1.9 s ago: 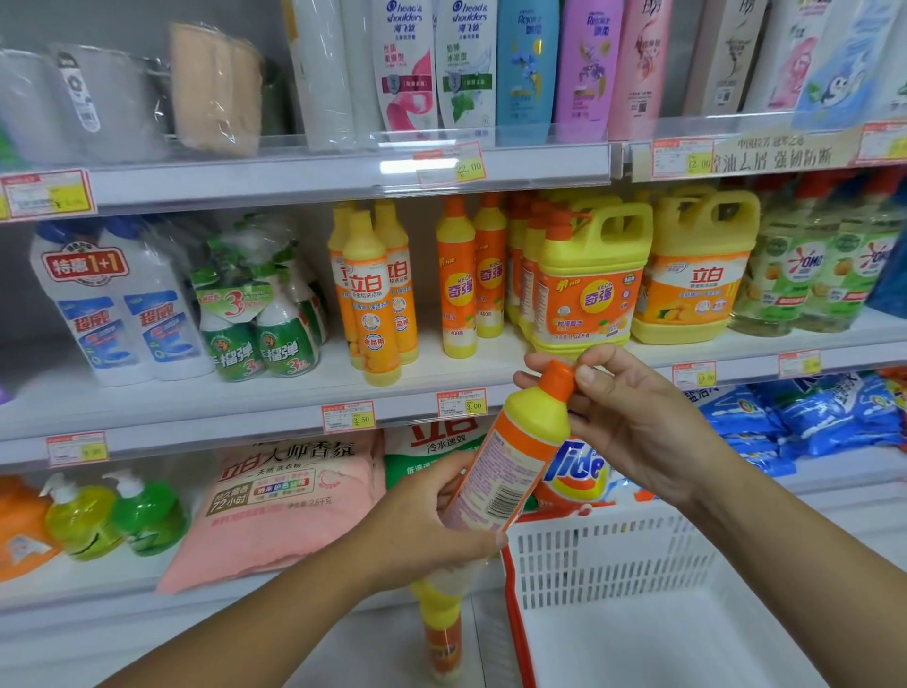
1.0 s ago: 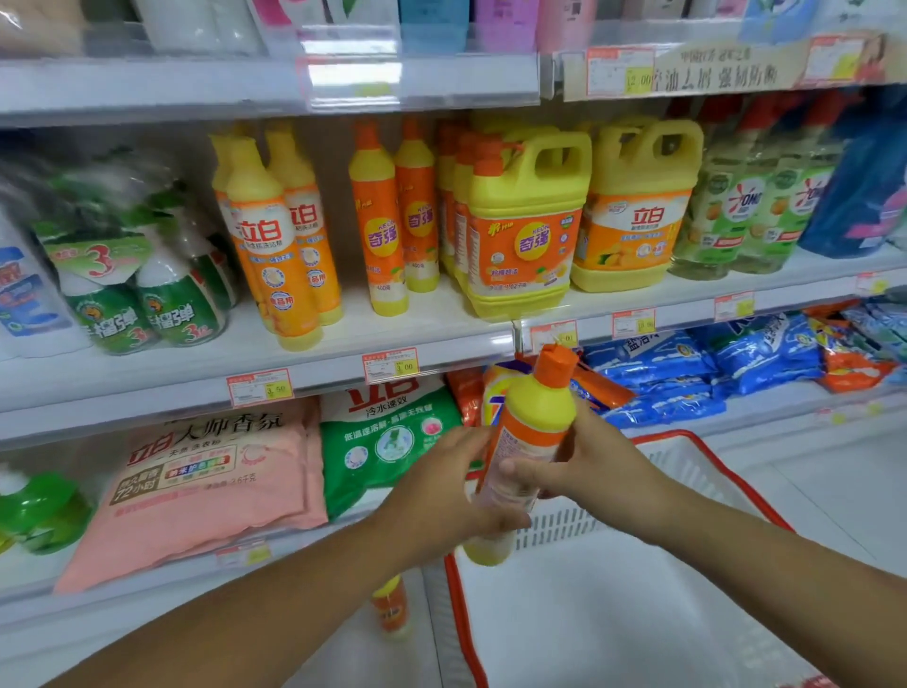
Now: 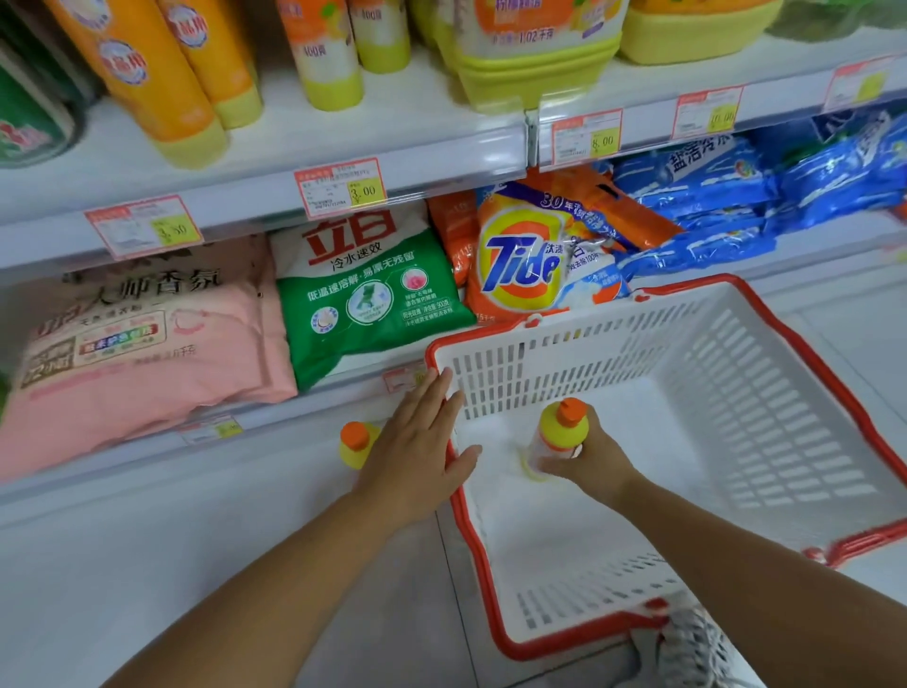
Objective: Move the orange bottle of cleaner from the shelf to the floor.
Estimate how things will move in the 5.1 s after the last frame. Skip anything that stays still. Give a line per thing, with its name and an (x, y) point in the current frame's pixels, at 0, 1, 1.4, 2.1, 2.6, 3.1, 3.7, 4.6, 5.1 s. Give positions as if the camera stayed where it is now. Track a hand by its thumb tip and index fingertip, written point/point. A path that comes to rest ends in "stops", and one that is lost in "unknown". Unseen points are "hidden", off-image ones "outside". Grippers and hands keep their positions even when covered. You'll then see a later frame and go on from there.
orange-capped yellow detergent bottle: (320, 40) outside outside (422, 153) (442, 151) (427, 198) (379, 281) (275, 477) (324, 479)
left hand: (485, 441)/(460, 376) (311, 210)/(278, 139) (266, 144)/(221, 43) (476, 420)/(401, 232) (471, 380)/(392, 213) (483, 407)/(409, 254) (457, 369)/(402, 236) (314, 509)/(285, 462) (354, 500)/(335, 470)
right hand: (540, 467)/(559, 408) outside outside outside (402, 19)/outside (397, 58)/outside (401, 127)/outside (419, 453)/(426, 387) (433, 467)/(433, 402)

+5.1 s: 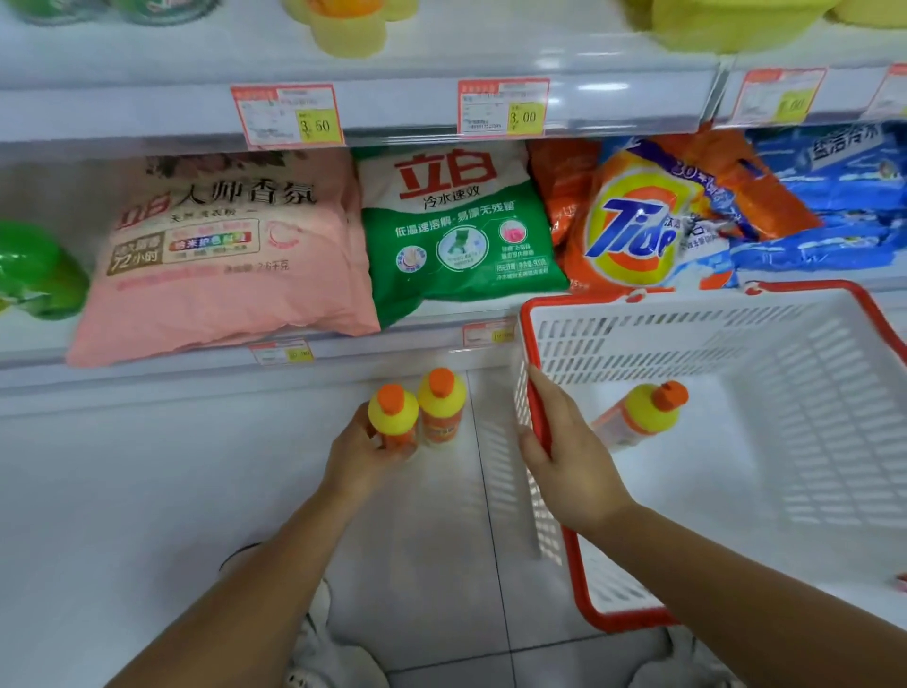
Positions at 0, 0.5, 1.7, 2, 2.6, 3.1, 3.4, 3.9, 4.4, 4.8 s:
orange-capped yellow detergent bottle: outside outside outside outside outside outside outside (883, 56) (831, 191) (472, 399)
left hand: (421, 447)/(398, 415) (337, 338)/(354, 293) (483, 109)/(469, 37) (481, 93)/(474, 18) (610, 90)/outside (715, 404)/(678, 191) (689, 379)/(680, 184) (686, 383)/(656, 168) (722, 320)/(714, 147) (508, 451)/(493, 353)
right hand: (523, 427)/(531, 363) (533, 394)/(542, 339) outside outside outside outside outside outside (877, 118)/outside (594, 441)/(539, 249)

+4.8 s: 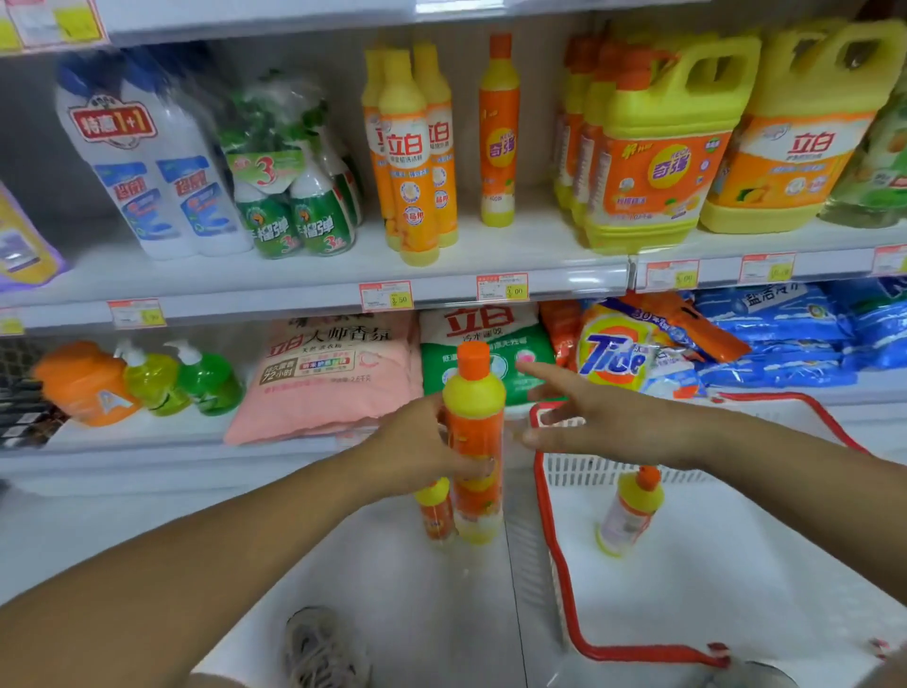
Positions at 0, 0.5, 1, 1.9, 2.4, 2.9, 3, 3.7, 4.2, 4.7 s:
orange-capped yellow detergent bottle: (475, 443) (462, 544) (468, 540) hidden hidden (466, 527) stops
orange-capped yellow detergent bottle: (499, 132) (499, 132) (499, 132) (499, 132) (504, 140) (519, 198) (519, 203) (555, 292) (568, 264) (544, 247)
left hand: (494, 471)/(488, 418) (484, 570)/(468, 539) (481, 559)/(468, 539) (488, 283)/(480, 252) (485, 267)/(479, 233) (508, 330)/(505, 261) (520, 347)/(508, 265) (572, 400)/(539, 308) (543, 382)/(519, 317) (510, 359)/(496, 293)
right hand: (519, 438)/(507, 359) (530, 507)/(534, 462) (529, 509)/(534, 461) (497, 201)/(529, 164) (479, 182)/(504, 156) (486, 260)/(491, 228) (490, 249)/(503, 196) (520, 284)/(547, 233) (529, 265)/(556, 214) (505, 276)/(531, 240)

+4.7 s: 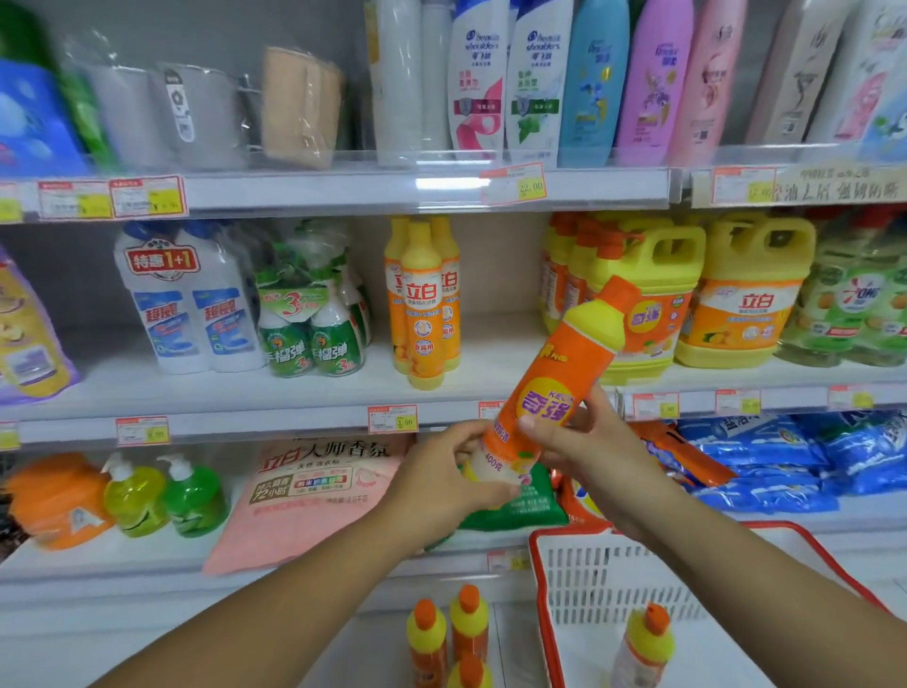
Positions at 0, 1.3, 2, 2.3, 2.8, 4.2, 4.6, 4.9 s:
orange-capped yellow detergent bottle: (428, 644) (428, 644) (428, 644) (428, 644) (431, 633) (455, 367) (457, 375) (456, 376)
orange-capped yellow detergent bottle: (469, 674) (469, 674) (469, 674) (469, 674) (466, 684) (535, 300) (541, 301) (541, 295)
orange-capped yellow detergent bottle: (550, 392) (537, 287) (518, 286) stops
left hand: (520, 494)/(505, 428) (424, 402)/(406, 380) (399, 444)/(399, 406) (426, 655)/(407, 577) (452, 654)/(437, 612) (475, 347)/(460, 325) (478, 354)/(466, 333) (477, 357)/(464, 336)
right hand: (520, 423)/(537, 384) (488, 331)/(514, 293) (511, 344)/(522, 322) (485, 596)/(491, 546) outside/(463, 674) (515, 285)/(540, 270) (513, 338)/(547, 293) (520, 337)/(551, 302)

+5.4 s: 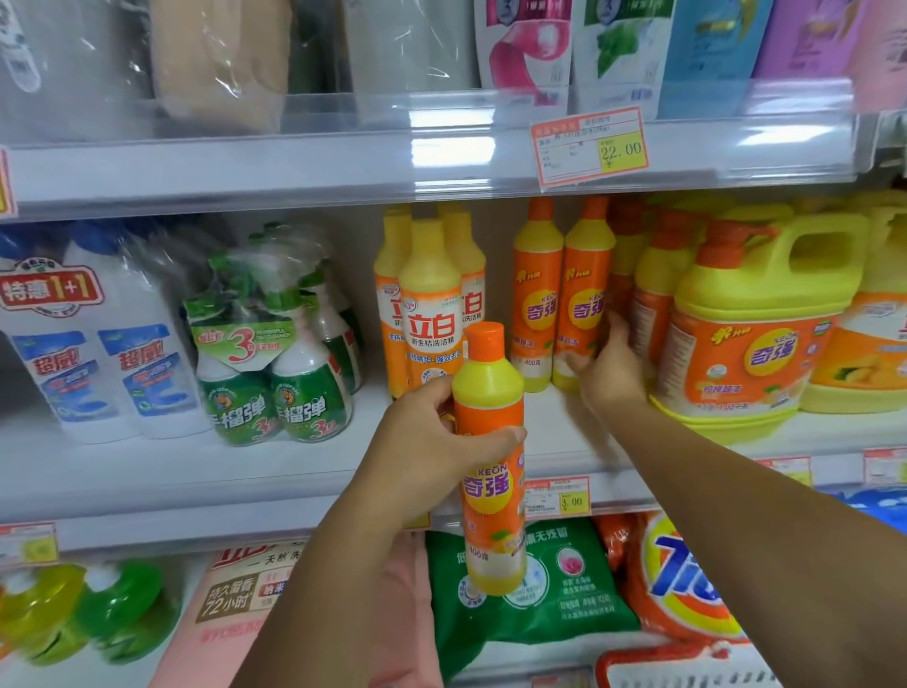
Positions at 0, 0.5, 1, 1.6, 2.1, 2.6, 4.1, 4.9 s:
orange-capped yellow detergent bottle: hidden hidden hidden hidden hidden outside (613, 326) (600, 310)
orange-capped yellow detergent bottle: (490, 458) (488, 446) (560, 332) (554, 321) (546, 310) stops
orange-capped yellow detergent bottle: (582, 294) (598, 266) stops
left hand: (521, 433)/(496, 391) (523, 432)/(499, 383) (449, 437)/(415, 390) (434, 491)/(411, 459) (432, 492)/(408, 452) outside (427, 494)/(403, 448) (427, 496)/(408, 456)
right hand: (562, 352)/(604, 308) (526, 509)/(515, 404) (519, 412)/(546, 349) (532, 369)/(569, 319) (530, 371)/(563, 328) outside (580, 379)/(613, 334) (574, 382)/(619, 327)

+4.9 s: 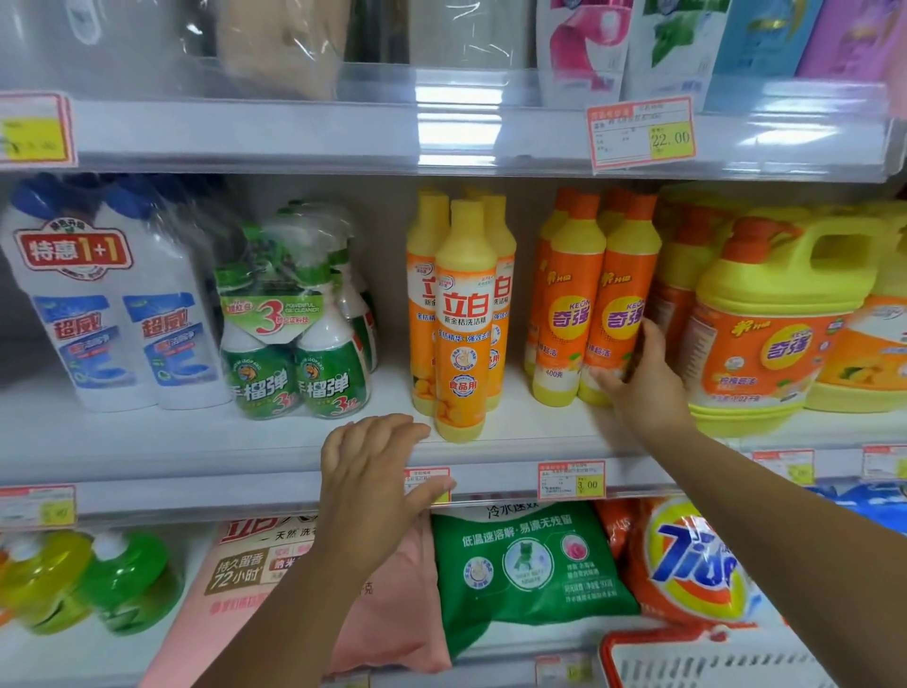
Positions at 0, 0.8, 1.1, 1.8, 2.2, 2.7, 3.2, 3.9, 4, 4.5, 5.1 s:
yellow-capped orange Liby bottle: (463, 321) (464, 331) (578, 373) (754, 637) (752, 670) outside outside outside outside outside hidden
left hand: (449, 473)/(428, 435) (457, 460)/(422, 371) (538, 607)/(517, 437) outside/(669, 656) outside/(715, 685) outside/(706, 663) outside outside outside (434, 470)/(396, 410) (431, 469)/(404, 417)
right hand: (592, 371)/(637, 319) (436, 334)/(487, 264) (623, 351)/(650, 231) (784, 522)/(769, 428) (759, 570)/(742, 453) (714, 687)/(683, 498) outside/(631, 676) outside outside (534, 424)/(541, 380) (469, 350)/(499, 321)

